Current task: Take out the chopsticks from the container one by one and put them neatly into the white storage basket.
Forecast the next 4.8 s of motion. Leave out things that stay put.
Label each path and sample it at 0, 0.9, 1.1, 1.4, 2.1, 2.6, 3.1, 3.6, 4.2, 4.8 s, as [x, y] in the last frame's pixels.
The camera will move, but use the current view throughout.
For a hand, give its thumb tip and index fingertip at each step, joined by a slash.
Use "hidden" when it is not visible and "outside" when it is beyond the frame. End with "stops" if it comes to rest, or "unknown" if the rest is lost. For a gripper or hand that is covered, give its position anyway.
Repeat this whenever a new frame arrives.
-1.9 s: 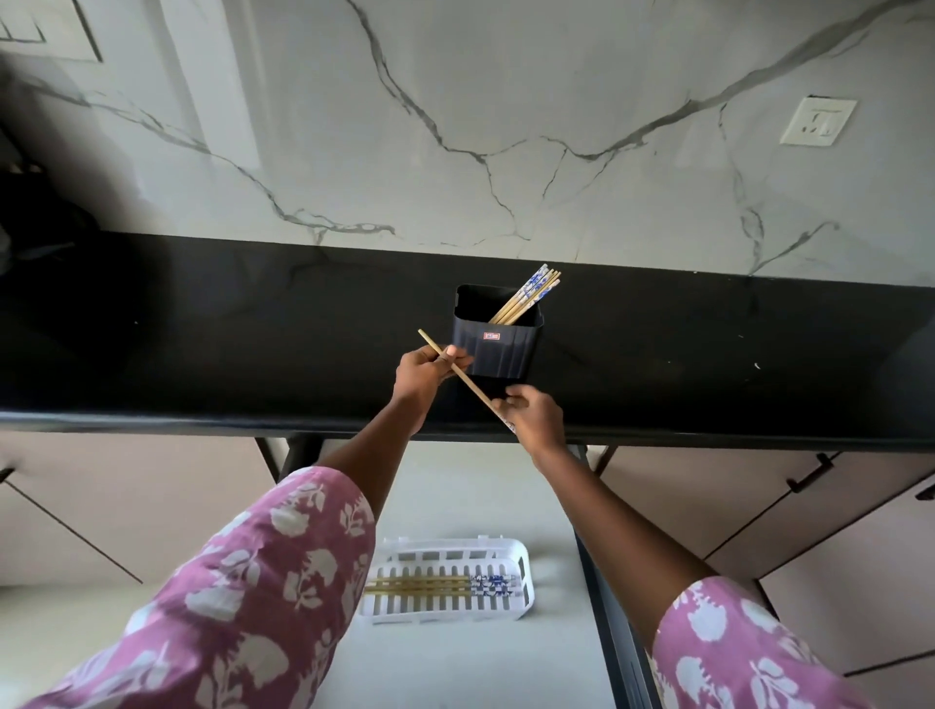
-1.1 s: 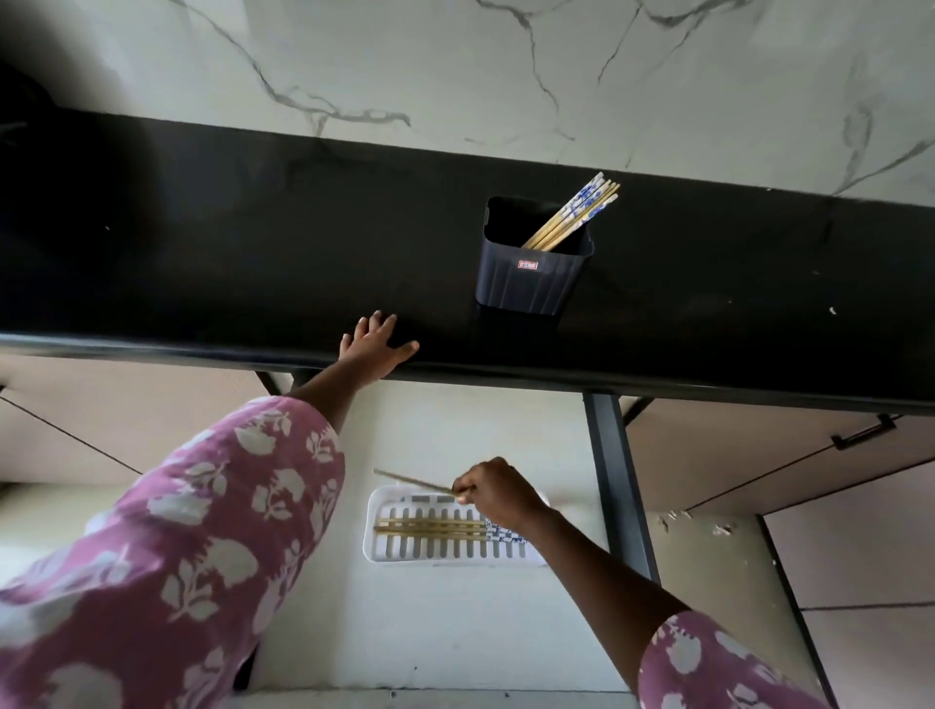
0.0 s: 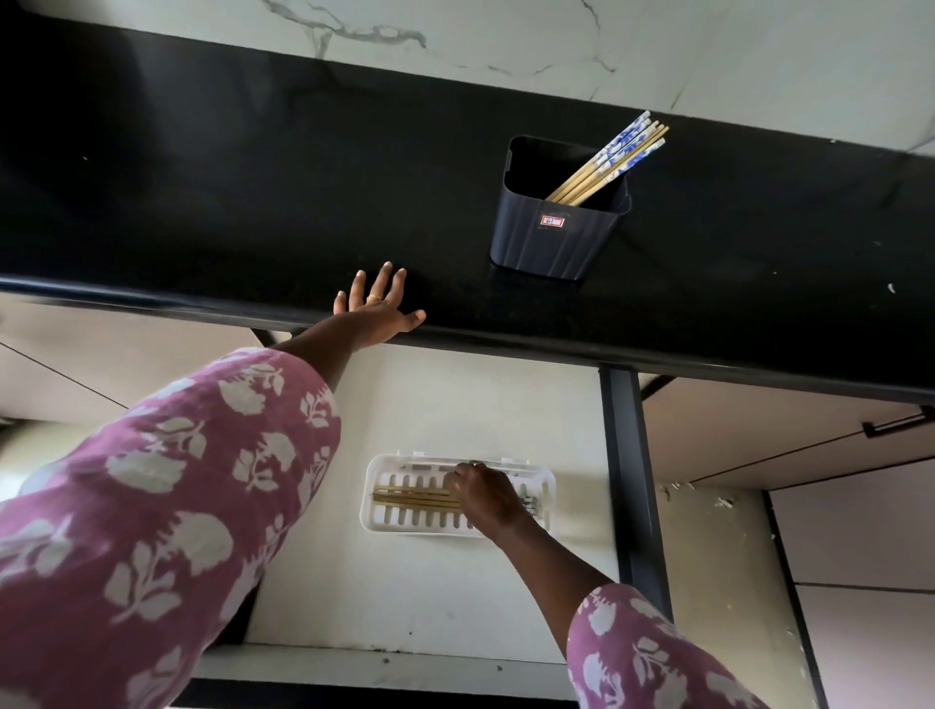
wooden chopstick with blue-white top: hidden hidden hidden [597, 181] [632, 154] [688, 136] [581, 260] [508, 368] [459, 446] [452, 504]
left hand: [422, 312]/[400, 273] [424, 317]/[403, 271] [421, 325]/[403, 274] [420, 328]/[398, 273] [424, 318]/[402, 269] [449, 287]/[422, 264] [513, 207]/[532, 219] [466, 303]/[479, 316] [408, 275]/[396, 270] [417, 315]/[395, 267]
right hand: [462, 512]/[459, 509] [645, 164]/[640, 169] [649, 149]/[670, 147] [638, 157]/[645, 152] [697, 115]/[716, 98] [790, 112]/[816, 99] [663, 297]/[699, 299] [527, 377]/[530, 366] [475, 449]/[463, 444] [485, 505]/[475, 502]

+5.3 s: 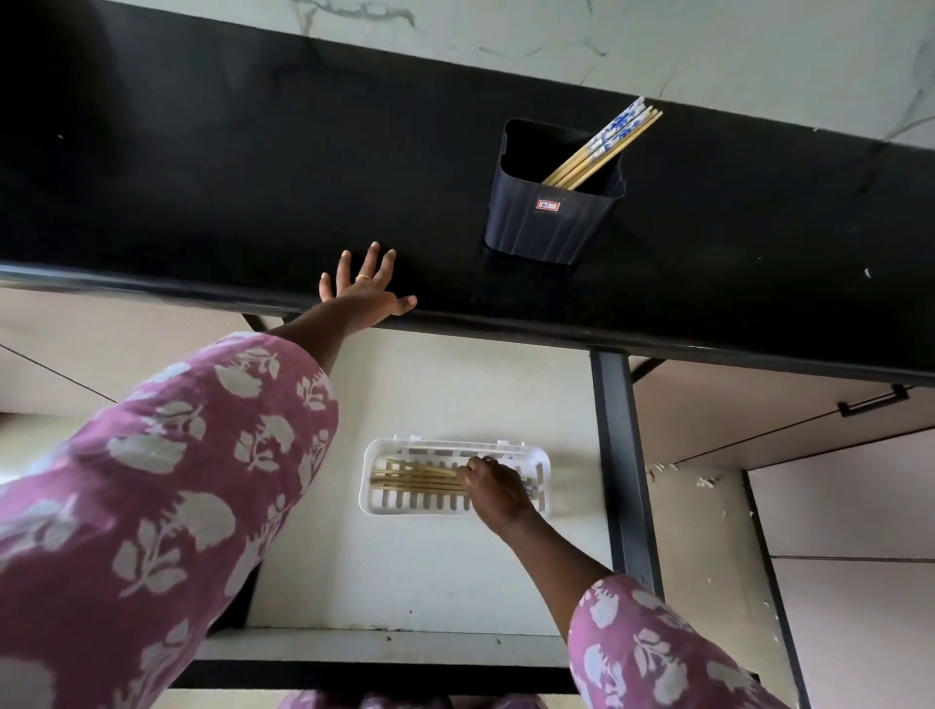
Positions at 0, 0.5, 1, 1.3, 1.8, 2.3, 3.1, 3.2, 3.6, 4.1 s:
wooden chopstick with blue-white top: hidden hidden hidden [588, 174] [613, 163] [709, 77] [504, 338] [481, 379] [458, 469] [450, 474]
right hand: [478, 478]/[467, 474] [527, 346]/[511, 344] [646, 135]/[646, 127] [624, 130]/[636, 145] [658, 118]/[654, 128] [805, 10]/[787, 17] [514, 287]/[509, 282] [476, 333]/[471, 336] [430, 451]/[425, 453] [410, 493]/[422, 494]

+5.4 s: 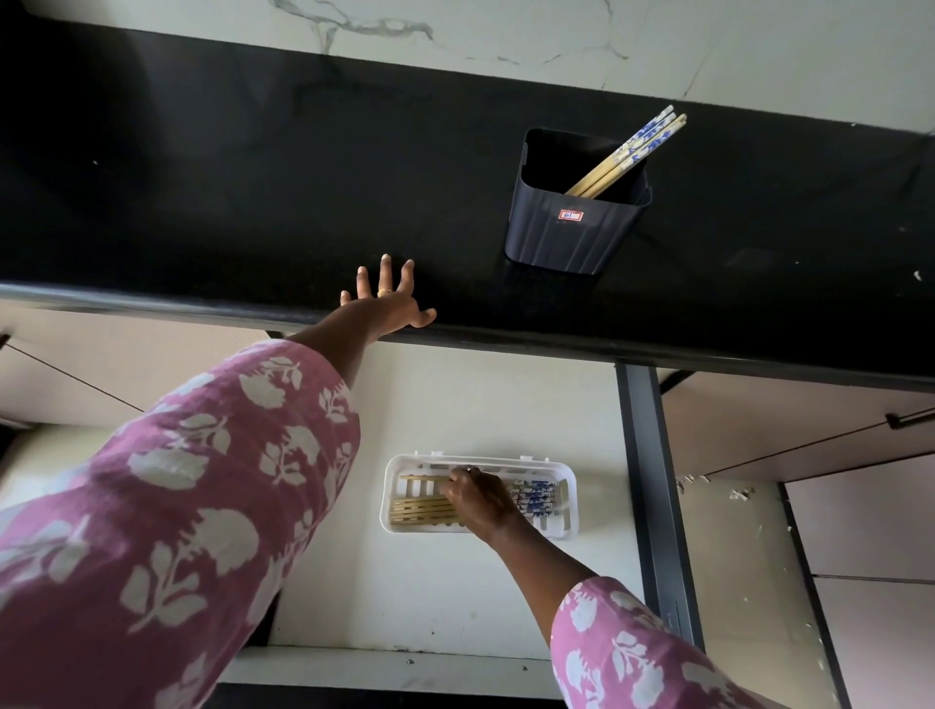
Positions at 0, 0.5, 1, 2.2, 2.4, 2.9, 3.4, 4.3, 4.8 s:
wooden chopstick with blue-white top: hidden hidden hidden [633, 162] [678, 125] [691, 169] [622, 254] [488, 408] [479, 499]
left hand: [434, 312]/[409, 265] [435, 314]/[408, 269] [435, 313]/[410, 270] [431, 311]/[409, 271] [430, 313]/[405, 267] [552, 165]/[564, 197] [571, 145]/[603, 136] [437, 230]/[432, 239] [439, 302]/[390, 255]

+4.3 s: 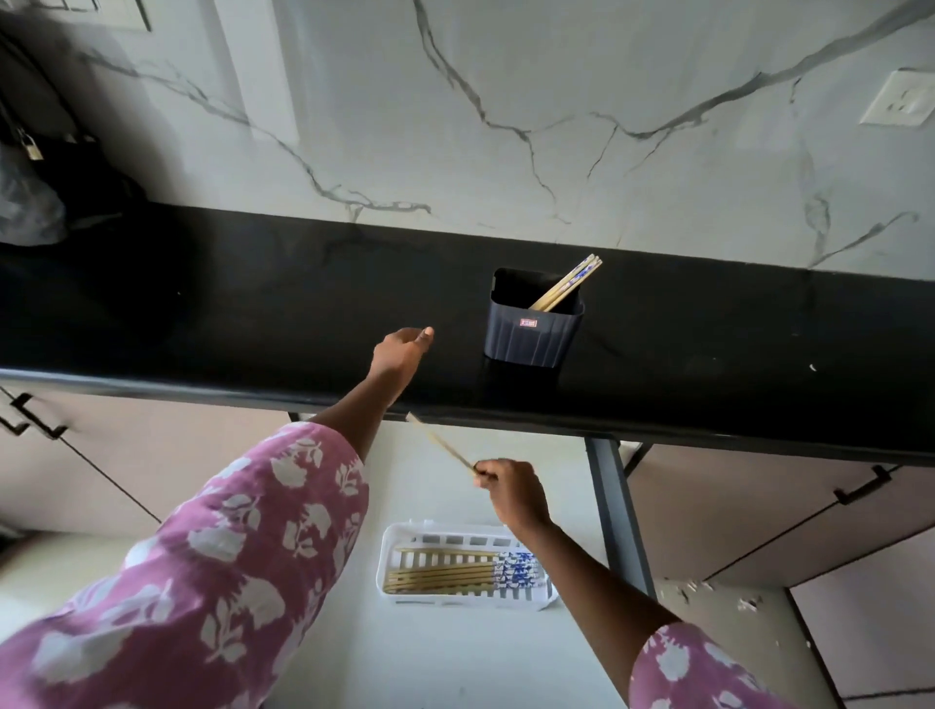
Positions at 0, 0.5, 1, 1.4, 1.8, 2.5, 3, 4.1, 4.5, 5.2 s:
wooden chopstick with blue-white top: [470, 466] [466, 565] [463, 563] hidden hidden hidden hidden hidden hidden hidden
wooden chopstick with blue-white top: hidden hidden hidden hidden hidden [557, 291] [545, 277] [548, 315] [527, 368] [468, 508]
left hand: [431, 329]/[427, 337] [432, 387]/[395, 353] [433, 390]/[398, 356] [433, 389]/[397, 357] [433, 388]/[397, 357] [434, 387]/[397, 354] [433, 387]/[396, 353] [514, 269]/[522, 269] [532, 308]/[526, 308] [414, 361]/[406, 362]
right hand: [480, 476]/[474, 473] [487, 562]/[481, 564] [477, 594]/[470, 581] [485, 441]/[475, 442] [563, 283]/[557, 277] [597, 262]/[598, 255] [557, 269]/[576, 234] [600, 353]/[577, 363] [540, 379]/[541, 375] [470, 515]/[465, 509]

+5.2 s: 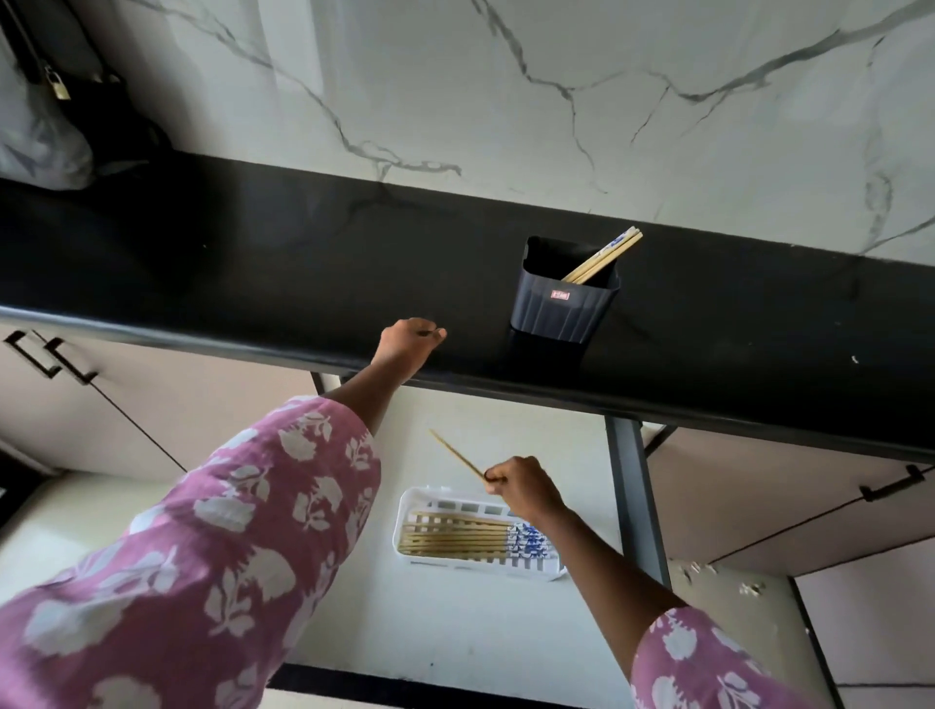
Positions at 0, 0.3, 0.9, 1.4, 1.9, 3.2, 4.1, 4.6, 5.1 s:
wooden chopstick with blue-white top: [488, 479] [479, 525] [476, 522] hidden hidden hidden hidden hidden hidden
wooden chopstick with blue-white top: hidden hidden hidden hidden hidden [599, 271] [608, 192] [496, 416] [480, 521]
left hand: [442, 329]/[434, 330] [449, 363]/[425, 337] [460, 374]/[433, 335] [457, 379]/[431, 322] [475, 371]/[435, 323] stops
right hand: [490, 487]/[484, 480] [496, 523]/[485, 537] [480, 521]/[480, 523] [535, 447]/[516, 437] [612, 287]/[602, 275] [624, 246]/[627, 248] [627, 168]/[637, 160] [487, 393]/[488, 387] [455, 516]/[451, 520]

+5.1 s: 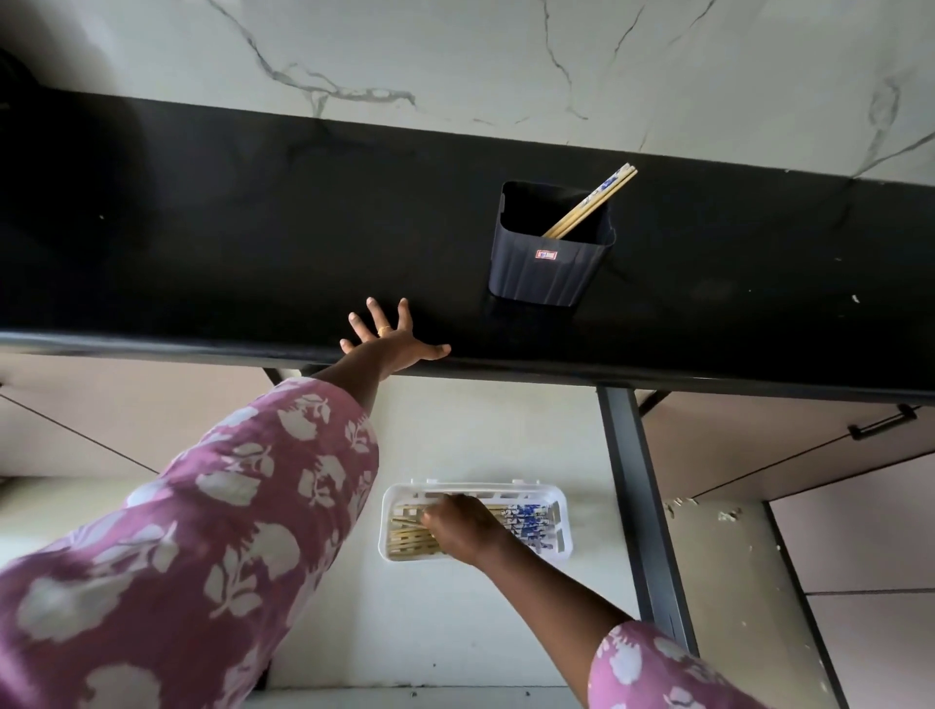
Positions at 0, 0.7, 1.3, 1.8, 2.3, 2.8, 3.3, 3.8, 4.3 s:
wooden chopstick with blue-white top: hidden hidden hidden [578, 217] [584, 221] [571, 200] [653, 144] [529, 382] [473, 516]
right hand: [444, 516]/[440, 517] [471, 486]/[459, 494] [591, 239]/[589, 230] [598, 179]/[617, 191] [607, 186]/[624, 195] [579, 181]/[581, 185] [686, 110]/[689, 106] [522, 358]/[516, 351] [434, 518]/[424, 514]

